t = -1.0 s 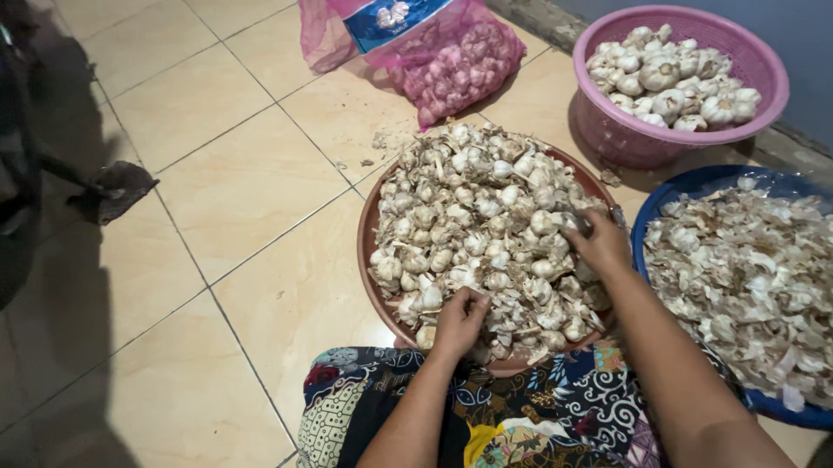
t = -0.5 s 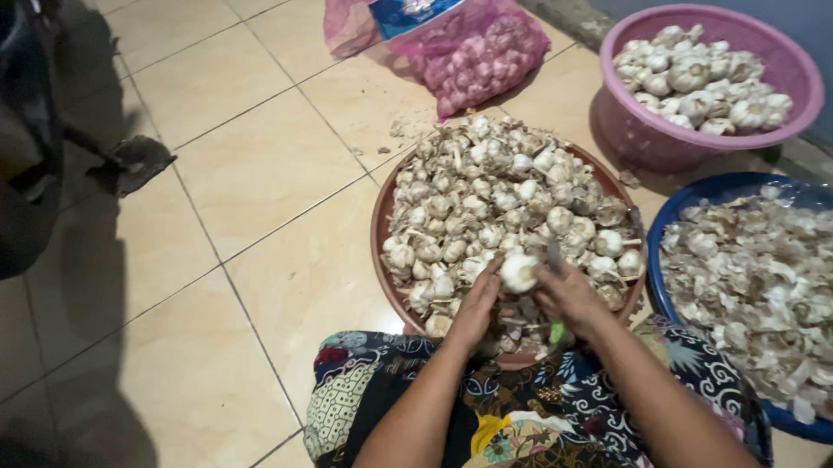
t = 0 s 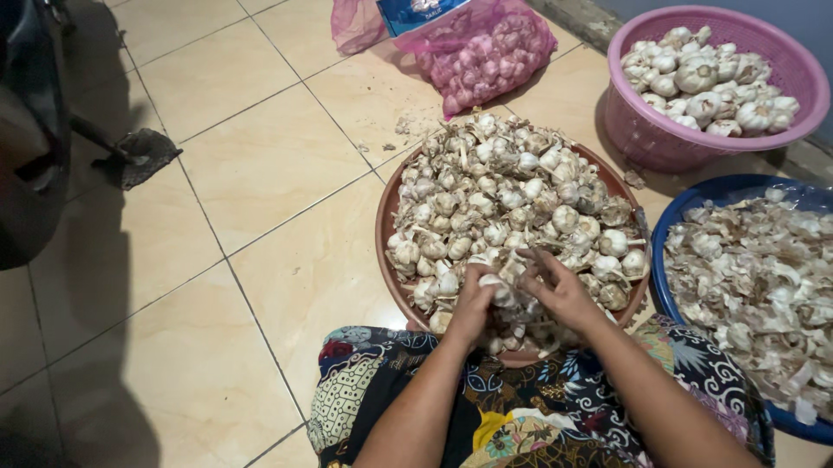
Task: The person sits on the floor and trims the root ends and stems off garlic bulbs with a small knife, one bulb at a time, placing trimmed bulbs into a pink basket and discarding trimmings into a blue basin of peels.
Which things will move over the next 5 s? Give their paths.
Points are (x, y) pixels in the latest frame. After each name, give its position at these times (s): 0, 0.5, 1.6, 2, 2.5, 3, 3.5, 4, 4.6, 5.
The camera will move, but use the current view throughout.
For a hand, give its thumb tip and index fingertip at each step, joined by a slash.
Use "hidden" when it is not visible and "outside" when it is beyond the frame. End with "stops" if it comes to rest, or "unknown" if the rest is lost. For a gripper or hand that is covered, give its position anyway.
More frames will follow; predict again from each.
small knife with green handle: (547, 277) hidden (546, 292) (515, 275) hidden hidden hidden hidden hidden hidden
white garlic bulb: (495, 287) (495, 278) (492, 276) (487, 272) (479, 274) (481, 274) (483, 274) (497, 276) (482, 276) (490, 283)
left hand: (497, 283)/(494, 268) (508, 284)/(493, 265) (503, 286)/(493, 267) (482, 271)/(484, 270) (480, 277)/(476, 268) (491, 279)/(477, 268) (490, 281)/(479, 265) (496, 288)/(492, 271) (483, 269)/(479, 267) (499, 294)/(481, 267)
right hand: (517, 280)/(514, 251) (530, 270)/(517, 251) (536, 246)/(534, 241) (494, 280)/(497, 265) (506, 277)/(498, 255) (519, 291)/(502, 265) (522, 279)/(512, 256) (528, 276)/(515, 253) (510, 289)/(503, 267) (495, 278)/(496, 266)

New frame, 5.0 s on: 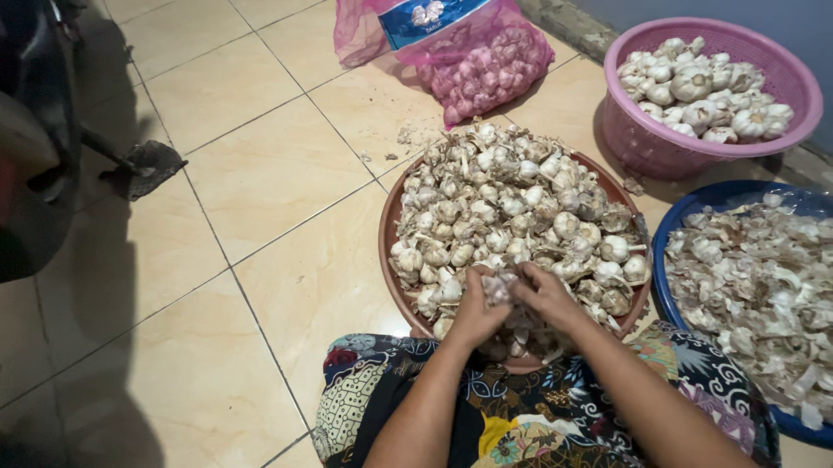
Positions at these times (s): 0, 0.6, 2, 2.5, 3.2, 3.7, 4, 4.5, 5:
small knife with green handle: hidden (542, 289) (542, 273) (542, 298) (545, 302) (548, 305) (549, 306) (541, 283) (544, 300)
white garlic bulb: (497, 287) (513, 286) (515, 286) (509, 287) (498, 280) (503, 291) (511, 285) (510, 274) (514, 283)
left hand: (506, 299)/(488, 272) (523, 298)/(512, 271) (526, 304)/(510, 269) (521, 303)/(502, 273) (488, 276)/(494, 270) (500, 286)/(494, 278) (490, 275)/(487, 280) (501, 279)/(500, 273) (502, 282)/(497, 274)
right hand: (502, 283)/(503, 271) (517, 261)/(513, 263) (517, 262)/(513, 261) (506, 264)/(534, 241) (538, 264)/(530, 243) (525, 283)/(518, 260) (522, 286)/(518, 281) (515, 274)/(509, 270) (525, 267)/(511, 260)

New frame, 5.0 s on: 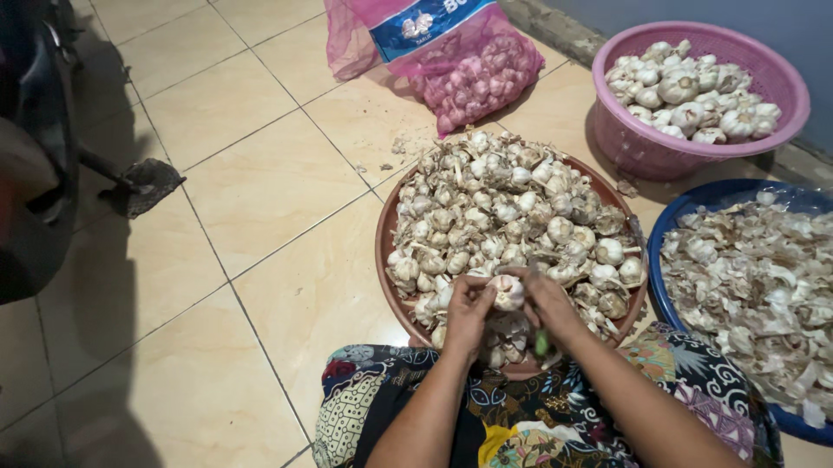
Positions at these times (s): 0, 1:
small knife with green handle: (536, 307) (577, 278)
white garlic bulb: (506, 291) (638, 92)
left hand: (494, 290)/(489, 282) (480, 272)/(477, 269)
right hand: (516, 275)/(503, 268) (556, 234)/(552, 235)

